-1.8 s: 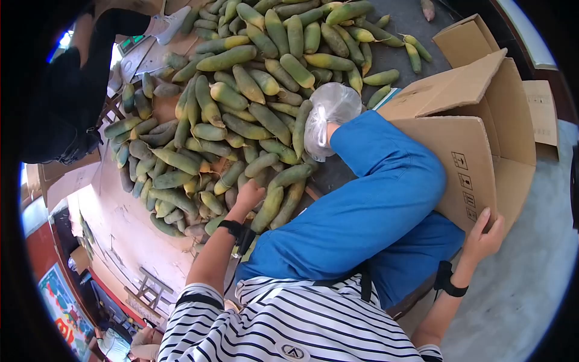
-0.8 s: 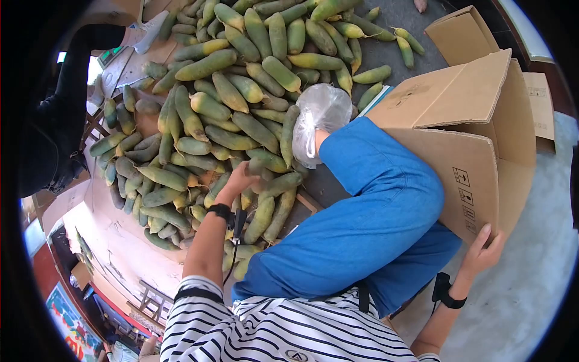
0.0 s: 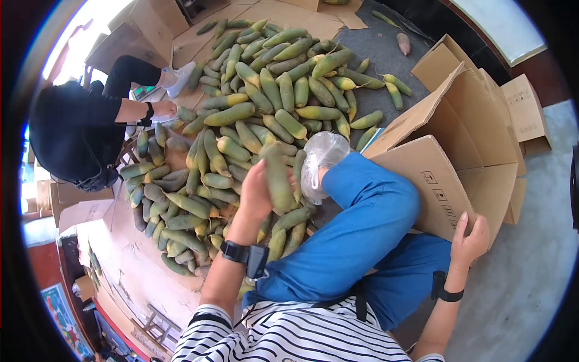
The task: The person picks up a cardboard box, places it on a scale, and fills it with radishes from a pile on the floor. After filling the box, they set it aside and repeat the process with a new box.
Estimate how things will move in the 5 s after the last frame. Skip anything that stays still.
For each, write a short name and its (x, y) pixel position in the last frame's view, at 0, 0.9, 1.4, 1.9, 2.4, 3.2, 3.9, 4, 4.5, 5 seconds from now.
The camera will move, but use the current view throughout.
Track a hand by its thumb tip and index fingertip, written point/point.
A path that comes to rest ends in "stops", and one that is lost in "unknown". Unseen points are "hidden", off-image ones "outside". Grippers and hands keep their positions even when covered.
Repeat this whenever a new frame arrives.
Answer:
long light green radish: (277, 244) (277, 244) (278, 242) (258, 233) (271, 183) hidden hidden hidden hidden hidden
curved green radish: (291, 219) (291, 219) (291, 219) (291, 219) (291, 219) (291, 219) (291, 219) (291, 219) (295, 218) (304, 211)
left hand: (259, 158)/(287, 156) (269, 227)/(261, 219) (286, 248)/(273, 235) (257, 235)/(247, 226) (231, 193)/(241, 183) (289, 239)/(283, 232) (267, 246)/(262, 242) (265, 247)/(260, 243) (283, 232)/(278, 223) (305, 217)/(311, 208)
right hand: (466, 214)/(473, 216) (466, 213)/(474, 214) (468, 214)/(474, 216) (467, 213)/(473, 217) (465, 214)/(473, 215) (464, 215)/(471, 216) (460, 211)/(471, 199) (443, 212)/(453, 196) (377, 189)/(380, 182) (378, 185)/(381, 178)

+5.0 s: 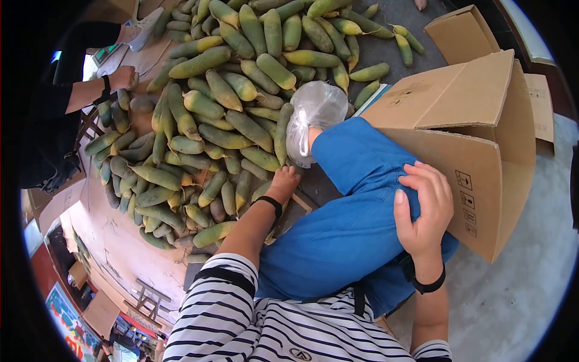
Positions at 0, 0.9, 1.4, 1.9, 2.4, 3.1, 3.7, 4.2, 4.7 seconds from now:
curved green radish: (289, 172) (240, 161) (519, 165) hidden hidden hidden hidden hidden hidden
left hand: (291, 184)/(298, 173) (226, 201)/(211, 179) (486, 254)/(525, 206) (379, 266)/(422, 247) (351, 276)/(378, 250) (355, 279)/(371, 245) (357, 283)/(368, 233) (243, 167)/(242, 155) (254, 128)/(255, 122)
right hand: (402, 192)/(407, 182) (417, 206)/(425, 202) (421, 209)/(429, 204) (422, 228)/(435, 209) (371, 268)/(406, 251) (488, 267)/(507, 264) (491, 232)/(498, 238) (486, 237)/(494, 241) (485, 237)/(493, 239)

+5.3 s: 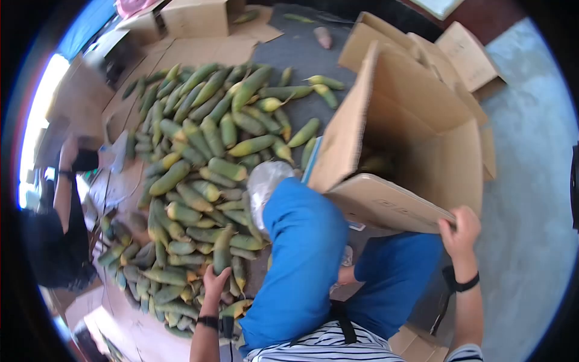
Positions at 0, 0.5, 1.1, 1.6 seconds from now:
thick dark green radish: (223, 250) (444, 57) (448, 187) hidden
left hand: (228, 268)/(220, 262) (448, 158)/(426, 73) (337, 254)/(344, 225) (330, 251)/(337, 224)
right hand: (440, 218)/(453, 216) (441, 225)/(456, 226) (443, 226)/(458, 229) (479, 244)/(489, 236)

